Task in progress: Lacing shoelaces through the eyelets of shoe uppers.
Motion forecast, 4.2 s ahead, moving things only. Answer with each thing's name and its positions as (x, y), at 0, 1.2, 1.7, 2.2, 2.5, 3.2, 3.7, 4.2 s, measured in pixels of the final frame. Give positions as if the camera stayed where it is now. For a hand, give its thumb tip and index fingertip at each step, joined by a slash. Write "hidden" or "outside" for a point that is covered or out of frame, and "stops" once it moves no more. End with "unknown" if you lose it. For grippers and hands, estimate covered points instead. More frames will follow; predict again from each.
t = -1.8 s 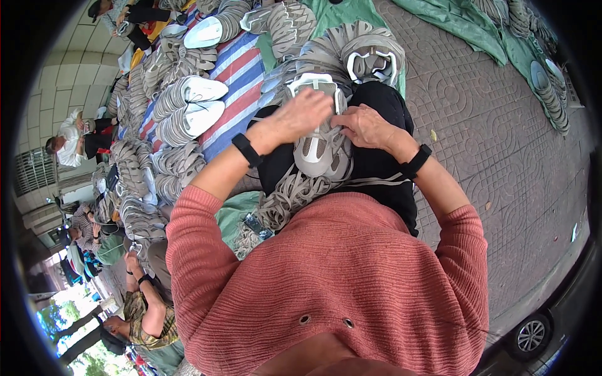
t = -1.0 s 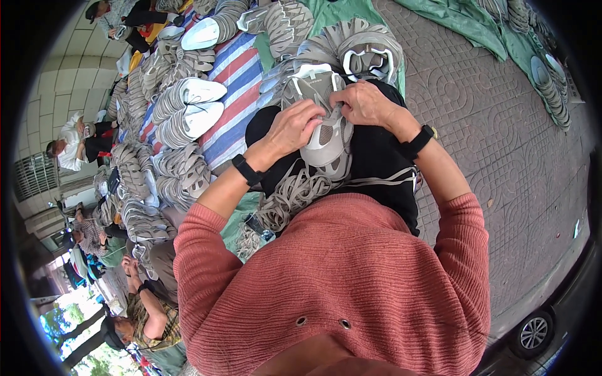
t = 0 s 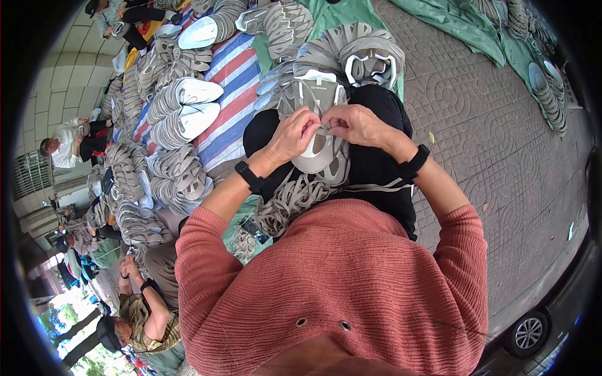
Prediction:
flat gray shoelace: (321, 127) (307, 124) (307, 119) (308, 120) (309, 118) (309, 120) (314, 105) (304, 97)
left hand: (317, 126)/(315, 122) (329, 122)/(331, 117) (330, 124)/(330, 120) (329, 123)/(328, 120) (330, 124)/(328, 120) (334, 110)/(338, 104) (325, 98)/(329, 94) (316, 102)/(308, 89)
right hand: (335, 130)/(328, 123) (349, 127)/(346, 123) (346, 125)/(349, 117) (354, 128)/(349, 119) (349, 129)/(347, 124) (346, 127)/(348, 133) (356, 126)/(341, 117) (356, 124)/(343, 114)

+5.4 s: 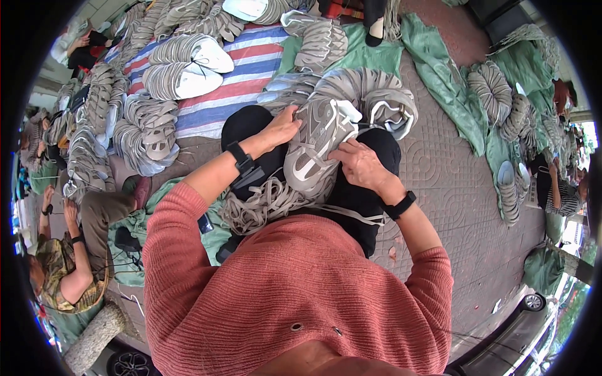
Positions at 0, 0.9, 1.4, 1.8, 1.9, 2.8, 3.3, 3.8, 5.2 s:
stack of gray shoe uppers: (317, 147) (329, 152) (332, 147) (334, 143) (335, 134) (328, 125) (331, 146) (325, 144) (316, 144)
flat gray shoelace: (311, 143) (338, 137) (338, 137) (338, 137) (338, 137) (338, 137) (338, 137) (338, 137) (291, 106)
left hand: (301, 120)/(296, 105) (325, 118)/(313, 119) unknown
right hand: (347, 166)/(334, 158) (365, 115)/(362, 111) (370, 141)/(370, 143) (356, 106)/(367, 103) (363, 87)/(371, 86) (353, 81)/(368, 85) (353, 118)/(361, 110) (343, 118)/(352, 102) (339, 128)/(347, 103)

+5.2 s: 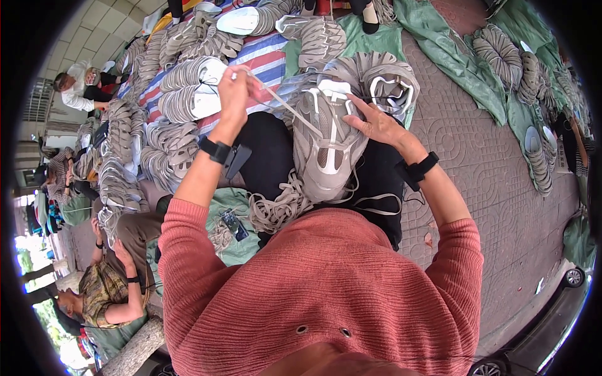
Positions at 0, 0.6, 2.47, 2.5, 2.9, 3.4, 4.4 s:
flat gray shoelace: (290, 109) (319, 144) (343, 133) (343, 134) (327, 147) (336, 155) (343, 149)
left hand: (248, 69)/(250, 68) (300, 107)/(296, 106) (342, 146)/(341, 141) (343, 146)/(341, 140) (327, 151)/(327, 148) (340, 157)/(337, 152) (332, 150)/(339, 138)
right hand: (347, 121)/(351, 95) (326, 116)/(331, 100) (349, 114)/(345, 105) (351, 115)/(346, 106) (348, 131)/(346, 124) (349, 134)/(348, 128) (359, 149)/(359, 141)

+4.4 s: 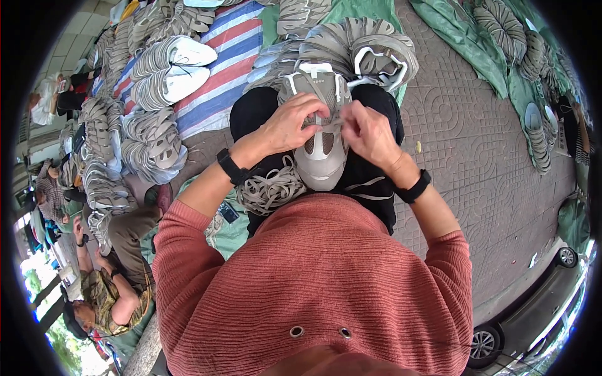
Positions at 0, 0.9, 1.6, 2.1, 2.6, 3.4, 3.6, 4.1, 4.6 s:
flat gray shoelace: (330, 124) (329, 125) (334, 124) (336, 123) (333, 119) (323, 126) (323, 127) (290, 75) (305, 108)
left hand: (318, 129)/(325, 115) (319, 128)/(327, 113) (323, 129)/(326, 119) (324, 127)/(329, 118) (320, 103)/(331, 99) (323, 129)/(320, 127) (317, 129)/(317, 126) (263, 36)/(258, 25) (281, 107)/(284, 99)
right hand: (349, 126)/(348, 117) (353, 133)/(343, 131) (347, 125)/(345, 120) (347, 118)/(353, 116) (342, 137)/(352, 138) (314, 66)/(312, 60) (311, 84)/(308, 73) (315, 81)/(310, 75) (314, 68)/(313, 60)

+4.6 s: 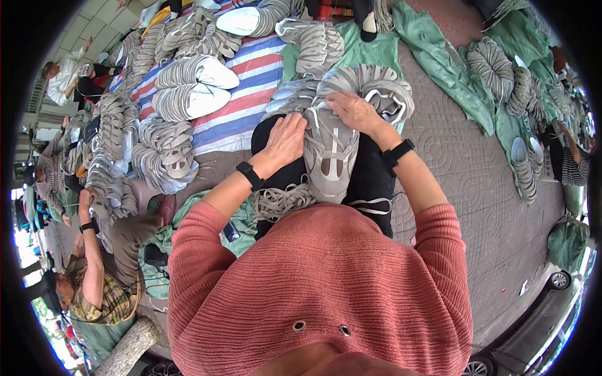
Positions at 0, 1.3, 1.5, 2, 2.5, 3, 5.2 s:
stack of gray shoe uppers: (331, 151) (322, 156) (317, 151) (327, 145) (327, 145) (327, 145) (328, 153)
flat gray shoelace: (317, 140) (283, 106) (252, 66) (256, 36) outside outside hidden
left hand: (298, 135)/(302, 128) (247, 55)/(253, 45) outside outside unknown
right hand: (331, 105)/(330, 98) (309, 130)/(310, 123) (309, 139)/(301, 119) (302, 120)/(303, 112) (474, 8)/(462, 0) unknown

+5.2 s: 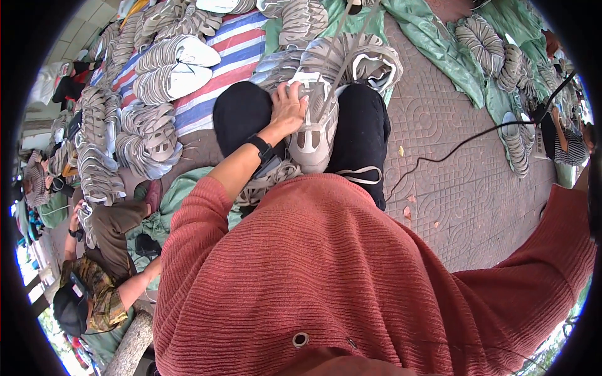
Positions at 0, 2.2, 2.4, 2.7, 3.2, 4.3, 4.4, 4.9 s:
flat gray shoelace: hidden (337, 65) (343, 55) (342, 53) (318, 117) (288, 145) (285, 145) (303, 130)
left hand: (306, 99)/(298, 82) (317, 113)/(314, 102) (325, 120)/(320, 105) (341, 101)/(338, 93) (144, 108)/(146, 108) (266, 145)/(263, 150) (259, 148)/(254, 152) (299, 131)/(301, 132)

